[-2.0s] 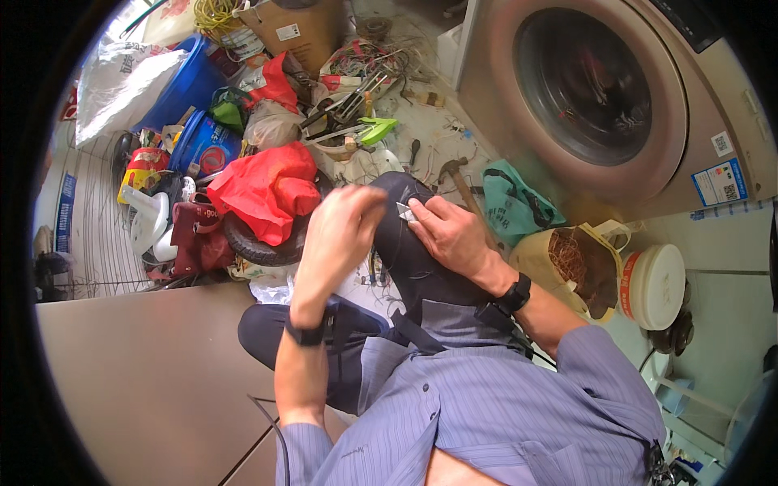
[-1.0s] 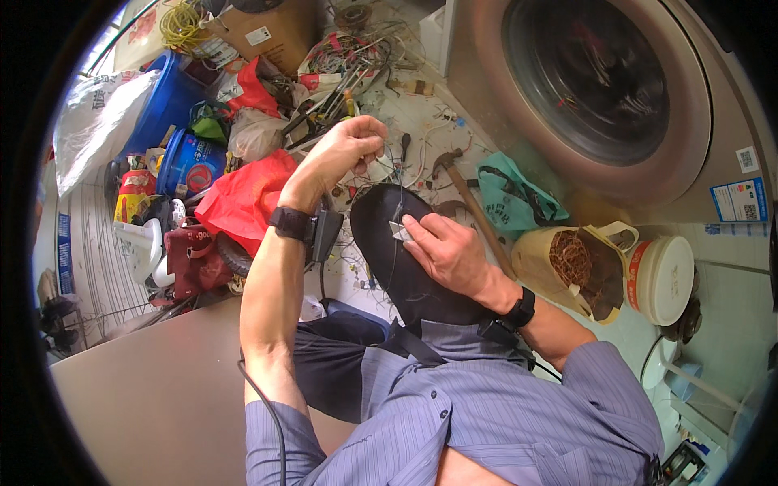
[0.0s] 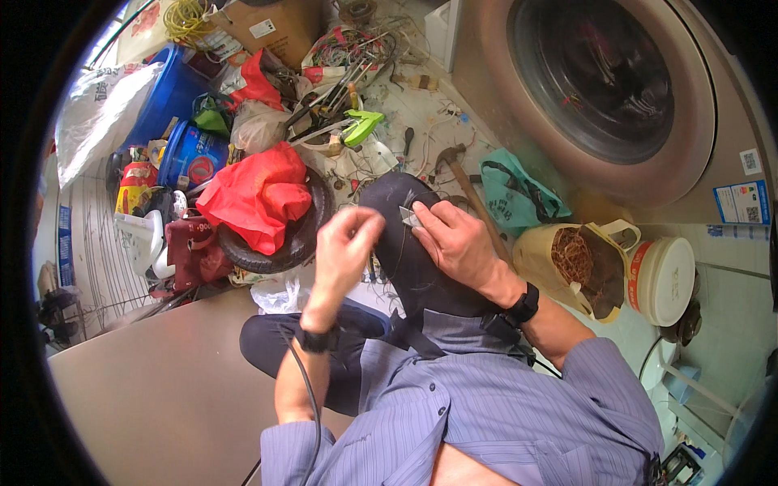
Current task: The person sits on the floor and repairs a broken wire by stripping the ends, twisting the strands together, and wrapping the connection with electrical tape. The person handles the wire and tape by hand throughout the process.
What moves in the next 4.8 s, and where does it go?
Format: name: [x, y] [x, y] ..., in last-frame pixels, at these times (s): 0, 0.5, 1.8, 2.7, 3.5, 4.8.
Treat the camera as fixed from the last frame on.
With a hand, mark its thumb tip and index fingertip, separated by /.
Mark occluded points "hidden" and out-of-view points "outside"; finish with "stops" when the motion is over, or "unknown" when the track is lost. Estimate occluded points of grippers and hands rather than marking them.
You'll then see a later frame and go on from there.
small metal utility knife: [410, 217] [405, 221] [406, 223] [417, 212] [428, 211] [411, 235]
thin black-insulated copper wire: [402, 241] [395, 237] [398, 253] [404, 257] [413, 230] [403, 239]
left hand: [379, 221]/[376, 221] [394, 247]/[396, 251] [395, 277]/[398, 279] [381, 316]/[380, 303] [410, 245]/[414, 251] [403, 243]/[406, 247]
right hand: [418, 234]/[419, 206] [414, 236]/[413, 211] [415, 236]/[412, 213] [421, 223]/[422, 202] [431, 223]/[434, 202] [421, 248]/[419, 226]

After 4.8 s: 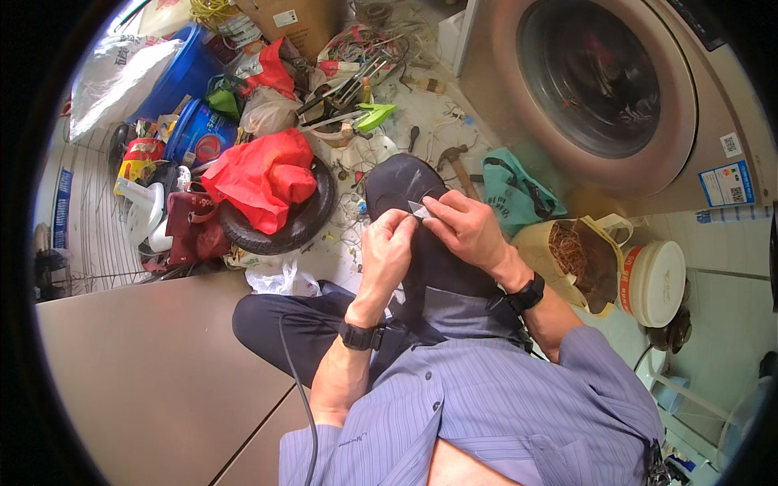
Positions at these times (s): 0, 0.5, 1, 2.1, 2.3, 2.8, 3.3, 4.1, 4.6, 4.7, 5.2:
small metal utility knife: [419, 210] [421, 210] [432, 202] [422, 212] [422, 211] [426, 209] [427, 206] [431, 204] stops
thin black-insulated copper wire: [411, 215] [413, 226] [412, 236] [417, 225] [418, 224] [416, 232] [413, 241] [406, 254] [397, 270] [394, 270] [382, 260]
left hand: [410, 219]/[412, 225] [407, 238]/[411, 243] [400, 263]/[405, 269] [415, 226]/[416, 233] [414, 227]/[416, 233] [411, 244]/[415, 250] [403, 269]/[406, 273] [380, 313]/[384, 316] [363, 350]/[366, 352] [357, 352]/[361, 355] [338, 341]/[343, 346]

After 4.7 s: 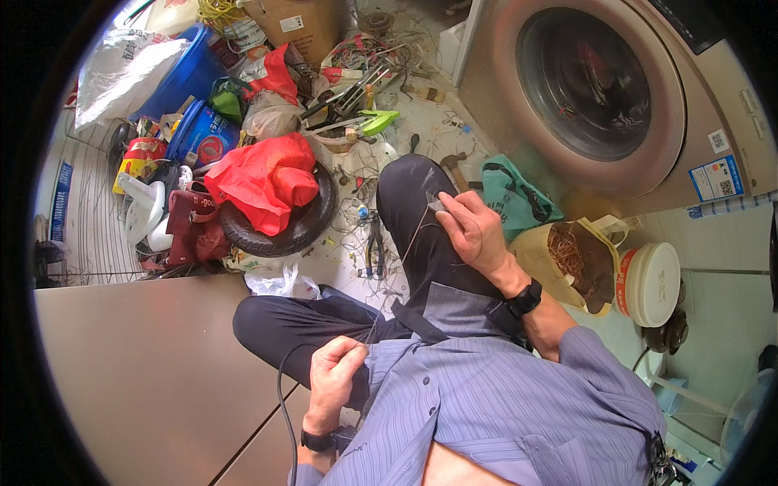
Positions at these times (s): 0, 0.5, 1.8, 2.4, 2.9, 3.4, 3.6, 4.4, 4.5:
small metal utility knife: [436, 204] [438, 203] [462, 196] [325, 154] [386, 134] [386, 136] [370, 149] [352, 164] [350, 165]
thin black-insulated copper wire: [400, 269] [389, 258] [244, 244] [310, 196] [321, 177] [309, 192] [307, 190] [335, 214] [332, 215]
left hand: [362, 351]/[365, 353] [343, 339]/[348, 345] [213, 200]/[224, 203] [298, 198]/[313, 203] [265, 188]/[282, 179] [232, 207]/[252, 196] [237, 201]/[259, 189] [213, 199]/[226, 183] [214, 201]/[227, 185]
right hand: [441, 216]/[443, 197] [442, 215]/[444, 195] [460, 208]/[455, 186] [311, 172]/[315, 193] [364, 130]/[367, 141] [362, 143]/[366, 151] [349, 159]/[353, 168] [336, 181]/[341, 192] [334, 182]/[339, 193]

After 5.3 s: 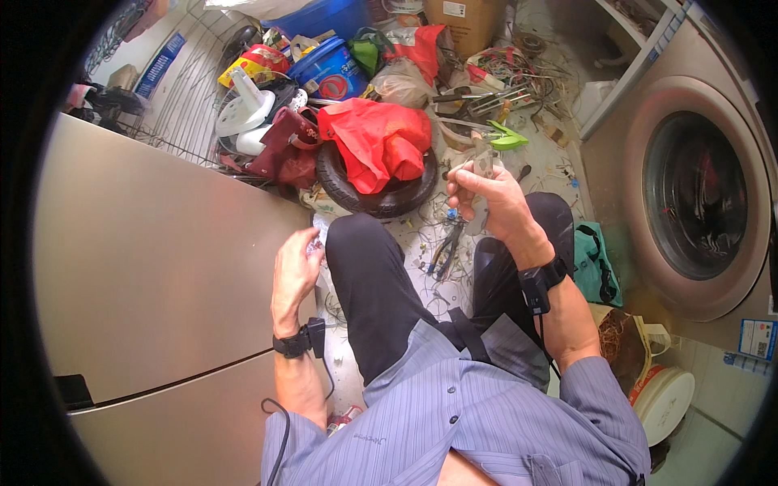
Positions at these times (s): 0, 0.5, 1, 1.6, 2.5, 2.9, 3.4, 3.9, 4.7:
small metal utility knife: [483, 166] [505, 165] [488, 170] [475, 173] [471, 184] [463, 189] stops
left hand: [321, 250]/[317, 232] [458, 195]/[460, 194] [454, 195]/[457, 197] [435, 185]/[440, 188] [427, 186]/[429, 182] [435, 193]/[437, 191] [431, 193]/[433, 192] [435, 198]/[438, 199] [437, 200]/[437, 200]
right hand: [460, 172]/[454, 178] [479, 165]/[477, 173] [466, 167]/[467, 180] [455, 174]/[455, 187] [446, 191]/[445, 187] [443, 193]/[442, 190] [445, 191]/[447, 182] [441, 192]/[436, 190] [440, 197]/[439, 198]

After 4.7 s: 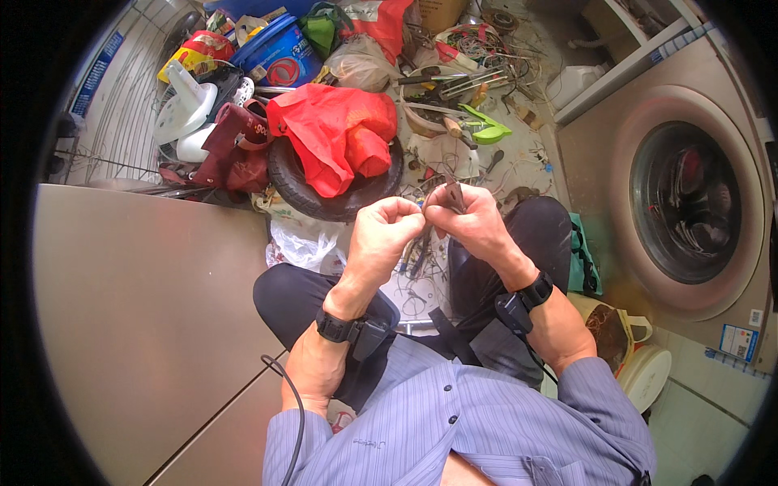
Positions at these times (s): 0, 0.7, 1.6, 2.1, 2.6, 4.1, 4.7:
small metal utility knife: [455, 198] [462, 192] [455, 194] [446, 195] [450, 192] [493, 172] [579, 163]
thin black-insulated copper wire: [424, 211] [427, 207] [427, 210] [420, 211] [416, 209] [424, 184] [415, 174]
left hand: [423, 215]/[424, 214] [424, 213]/[425, 209] [424, 217]/[423, 215] [414, 212]/[416, 210] [399, 200]/[403, 200] [358, 191]/[365, 192] [289, 170]/[294, 175]
right hand: [428, 211]/[426, 211] [432, 204]/[430, 206] [430, 210]/[433, 212] [422, 214]/[425, 216] [426, 210]/[426, 211] [471, 183]/[470, 184] [561, 158]/[552, 154]

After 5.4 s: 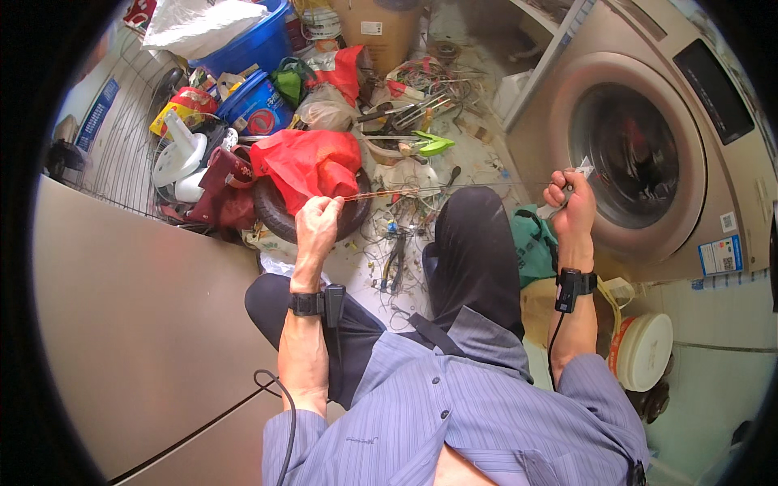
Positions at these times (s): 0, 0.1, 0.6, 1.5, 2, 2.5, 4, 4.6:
small metal utility knife: [575, 177] [577, 180] [556, 212] [548, 220] [511, 222] [513, 226] [486, 205] [517, 214]
thin black-insulated copper wire: [425, 188] [428, 189] [415, 200] [479, 219] [475, 210] [472, 215] [430, 213] [440, 221]
left hand: [339, 199]/[336, 212] [331, 196]/[332, 210] [285, 188]/[293, 192] [431, 220]/[428, 211] [463, 222]/[458, 210] [462, 221]/[462, 204] [408, 211]/[410, 213] [393, 209]/[395, 212]
right hand: [567, 172]/[569, 175] [570, 176]/[572, 179] [548, 210]/[549, 212] [533, 224]/[535, 226] [496, 223]/[496, 216] [493, 226]/[493, 219] [479, 207]/[483, 199] [498, 217]/[501, 210]

